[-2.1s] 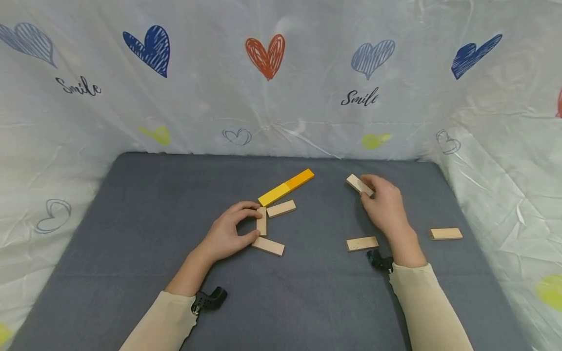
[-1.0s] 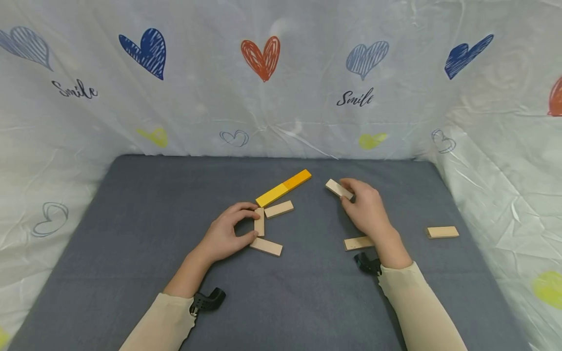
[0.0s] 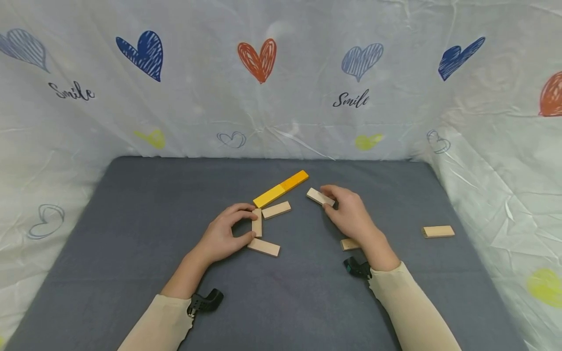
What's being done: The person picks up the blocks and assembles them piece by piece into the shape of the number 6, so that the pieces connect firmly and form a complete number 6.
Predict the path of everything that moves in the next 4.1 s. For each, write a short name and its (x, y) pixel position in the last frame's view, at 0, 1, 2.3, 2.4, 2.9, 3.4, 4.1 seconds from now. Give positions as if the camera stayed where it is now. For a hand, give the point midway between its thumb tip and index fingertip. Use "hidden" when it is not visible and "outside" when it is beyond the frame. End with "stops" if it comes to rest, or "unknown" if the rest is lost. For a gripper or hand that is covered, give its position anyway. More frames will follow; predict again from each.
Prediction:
plain wooden block: (321, 199) (309, 204) (305, 208) stops
right hand: (320, 197) (308, 204) (303, 209) (303, 209) (310, 204) (334, 202) (377, 207)

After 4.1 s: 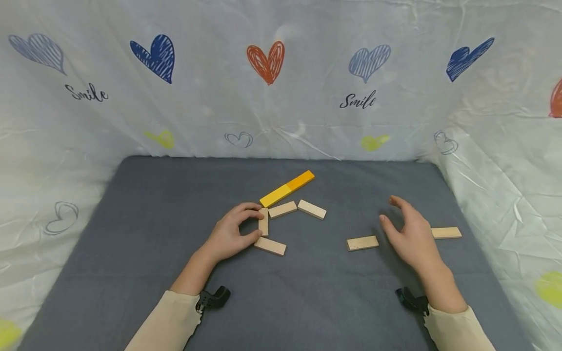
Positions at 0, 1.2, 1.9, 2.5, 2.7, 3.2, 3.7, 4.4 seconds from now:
plain wooden block: (445, 233) (445, 233) (446, 232) (447, 232) (446, 233) (442, 231) (434, 230) (417, 226)
right hand: (383, 207) (446, 224) (446, 228) (445, 228) (445, 228) (443, 227) (435, 226) (417, 223)

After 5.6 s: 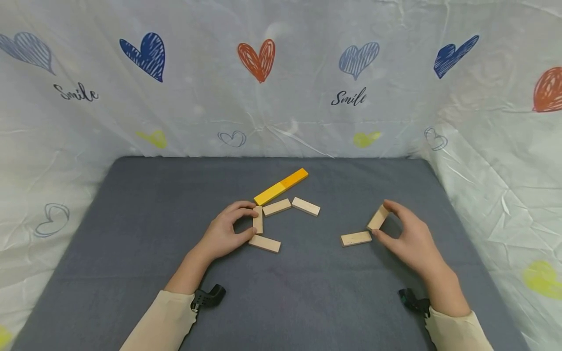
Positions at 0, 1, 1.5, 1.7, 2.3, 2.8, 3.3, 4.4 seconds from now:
plain wooden block: (379, 217) (346, 215) (334, 220) (330, 221) (321, 226) stops
right hand: (378, 217) (344, 216) (333, 220) (329, 222) (319, 226) (317, 228) (316, 228) (339, 232)

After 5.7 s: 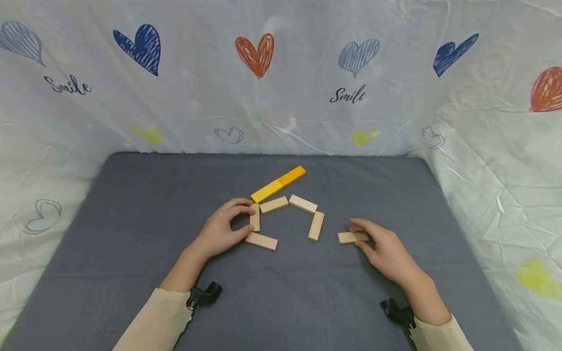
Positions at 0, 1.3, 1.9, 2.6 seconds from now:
plain wooden block: (353, 237) (324, 243) (305, 246) (297, 247)
right hand: (351, 233) (323, 238) (302, 242) (294, 244)

